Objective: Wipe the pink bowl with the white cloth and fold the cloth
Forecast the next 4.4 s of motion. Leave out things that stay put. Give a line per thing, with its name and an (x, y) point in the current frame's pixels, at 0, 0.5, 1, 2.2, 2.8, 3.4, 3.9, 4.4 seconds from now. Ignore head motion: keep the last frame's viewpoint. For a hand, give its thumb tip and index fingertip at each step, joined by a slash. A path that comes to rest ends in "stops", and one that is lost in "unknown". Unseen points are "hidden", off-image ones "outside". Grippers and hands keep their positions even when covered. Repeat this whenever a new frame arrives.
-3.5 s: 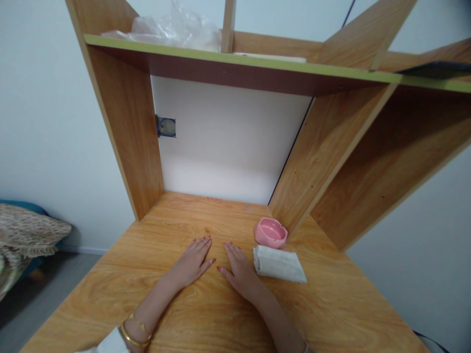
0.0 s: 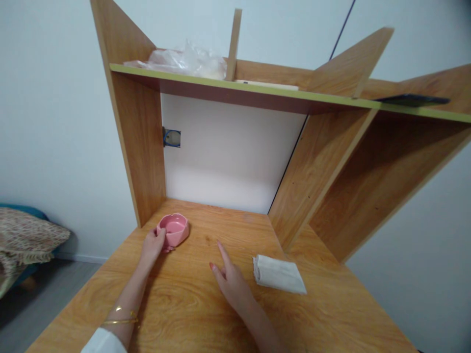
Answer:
folded white cloth: (280, 275) (280, 275) (280, 275) (266, 270) (223, 263) (213, 262) (163, 253) (162, 254)
left hand: (165, 231)/(167, 230) (163, 230)/(166, 231) (161, 224)/(152, 220) (203, 247)/(206, 248) (205, 251)/(200, 262) (196, 259)/(192, 263) (153, 245)/(145, 253) (154, 233)/(142, 231)
right hand: (214, 266)/(219, 244) (214, 269)/(217, 245) (219, 264)/(221, 244) (283, 270)/(284, 277) (243, 261)/(242, 265) (241, 259)/(240, 257) (240, 263)/(238, 258) (241, 264)/(238, 259)

